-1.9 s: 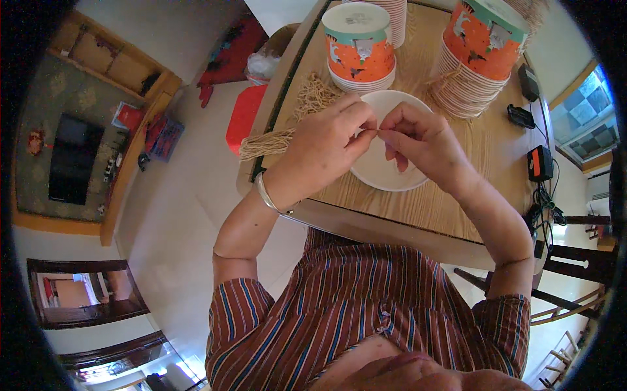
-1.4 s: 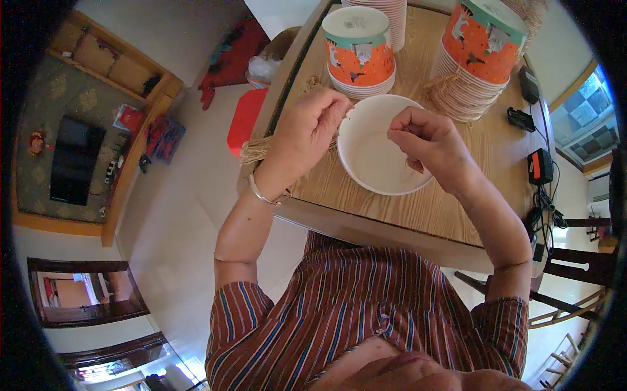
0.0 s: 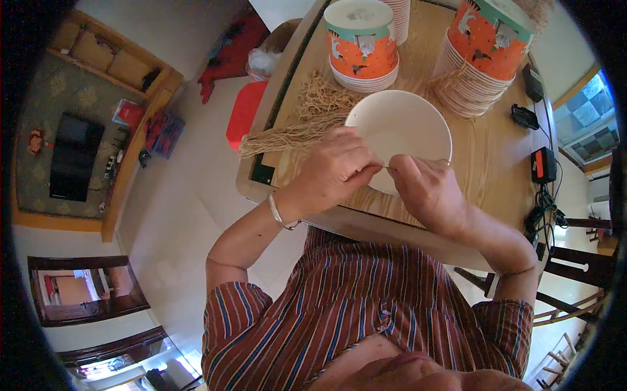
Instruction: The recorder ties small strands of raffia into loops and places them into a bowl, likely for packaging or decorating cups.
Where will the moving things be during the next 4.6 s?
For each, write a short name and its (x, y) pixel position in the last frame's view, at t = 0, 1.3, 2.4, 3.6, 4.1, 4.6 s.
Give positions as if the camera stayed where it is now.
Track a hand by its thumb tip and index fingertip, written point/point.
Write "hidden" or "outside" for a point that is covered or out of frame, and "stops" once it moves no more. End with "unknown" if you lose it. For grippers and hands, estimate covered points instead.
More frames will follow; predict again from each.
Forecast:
paper bucket with white interior: (398, 142) (435, 174) stops
tan raffia strand: (386, 167) (416, 156) (418, 180) stops
left hand: (374, 172)/(376, 166) (403, 157)/(401, 151) (378, 131)/(382, 126) (379, 149)/(389, 136) stops
right hand: (402, 183)/(402, 173) (426, 167)/(433, 158) (415, 156)/(411, 160) (407, 155)/(404, 158) (402, 152)/(399, 156) (403, 152)/(398, 154)

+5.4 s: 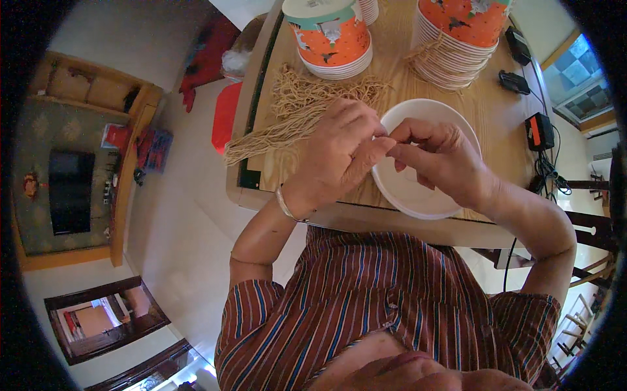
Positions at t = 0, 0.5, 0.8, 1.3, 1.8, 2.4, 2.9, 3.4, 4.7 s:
tan raffia strand: (394, 147) (397, 150) (389, 137) (397, 171) (396, 168) (395, 168) (394, 167) (394, 169) (391, 148)
left hand: (385, 139)/(378, 131) (377, 141)/(373, 140) (375, 138)/(373, 133) (374, 157)/(366, 146) (371, 147)/(366, 134) (376, 149)/(377, 132) (373, 148)/(377, 133) (370, 150)/(372, 140) (363, 115)/(368, 113)
right hand: (393, 152)/(390, 157) (396, 142)/(399, 144) (399, 144)/(403, 138) (397, 149)/(397, 152) (396, 150)/(393, 154) (393, 148)/(391, 152) (390, 147)/(388, 151) (387, 145)/(387, 151) (401, 158)/(396, 138)

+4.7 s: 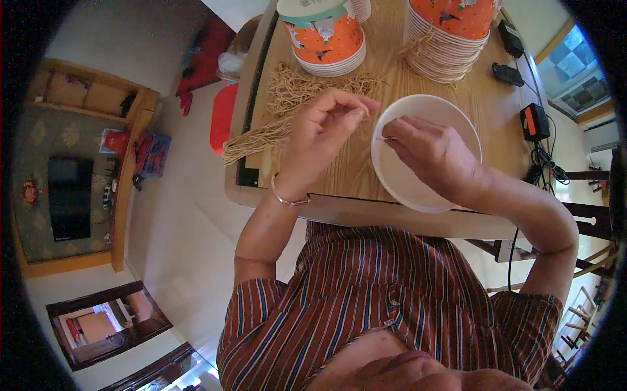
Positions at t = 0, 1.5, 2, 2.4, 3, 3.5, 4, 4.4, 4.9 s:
tan raffia strand: (386, 140) (394, 148) (398, 151) (395, 152) (384, 142) (385, 136) (386, 136) stops
left hand: (358, 107)/(363, 105) (383, 165)/(390, 160) (384, 165)/(384, 158) (382, 163)/(386, 158) (376, 150)/(374, 145) (377, 139)/(377, 132) (377, 140)/(379, 130) (378, 140)/(382, 132) (379, 142)/(384, 133)
right hand: (397, 149)/(391, 130) (391, 135)/(396, 152) (392, 137)/(399, 158) (387, 134)/(391, 154) (386, 145)/(386, 147) (394, 142)/(395, 135) (395, 139)/(398, 132) (396, 136)/(398, 127) (397, 139)/(397, 132)

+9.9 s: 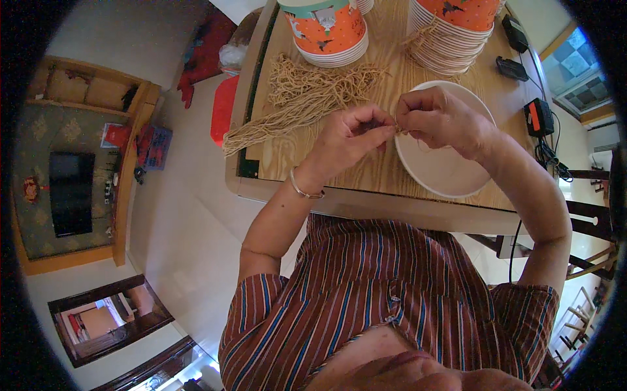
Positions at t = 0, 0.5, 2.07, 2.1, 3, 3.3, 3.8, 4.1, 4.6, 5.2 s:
right hand: (402, 125)/(405, 131) (405, 122)/(406, 130) (408, 126)/(412, 131) (408, 126)/(412, 132) (414, 137)/(404, 120) (409, 137)/(402, 119) (406, 130)/(414, 124) (405, 128)/(413, 126) (409, 131)/(413, 129) (404, 125)/(415, 119)

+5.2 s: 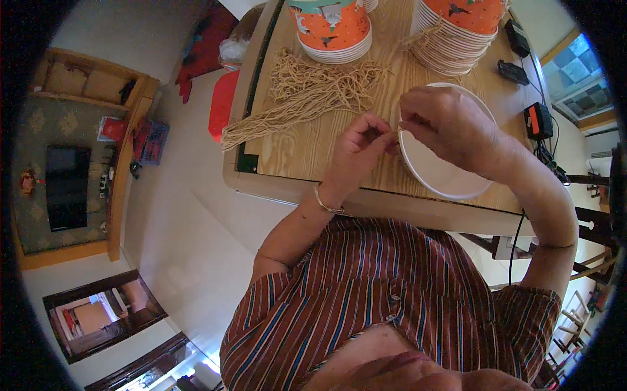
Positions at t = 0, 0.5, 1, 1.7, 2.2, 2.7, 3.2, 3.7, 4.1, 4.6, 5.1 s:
paper bucket with white interior: (449, 141) (452, 143) (455, 142) (456, 141) (457, 142) (462, 143) (465, 141) (460, 148) (460, 156) (464, 159) (457, 150)
tan raffia strand: (398, 130) (402, 133) (403, 133) (405, 132) (406, 131) (398, 144) (410, 139) (407, 132) (405, 141) (437, 116) (493, 112)
left hand: (388, 136)/(388, 132) (397, 146)/(395, 138) (397, 142)/(396, 134) (399, 138)/(396, 125) (402, 139)/(399, 135) (401, 151)/(405, 140) (410, 149)/(406, 127) (398, 136)/(406, 130) (392, 131)/(392, 116) (416, 135)/(411, 132) (413, 133)/(407, 131)
right hand: (408, 122)/(419, 117) (407, 123)/(416, 119) (402, 127)/(411, 122) (396, 122)/(409, 122) (403, 118)/(404, 108) (395, 145)/(384, 124) (408, 117)/(394, 101) (418, 109)/(407, 96) (418, 108)/(410, 97) (460, 111)/(453, 90) (472, 88)/(470, 95)

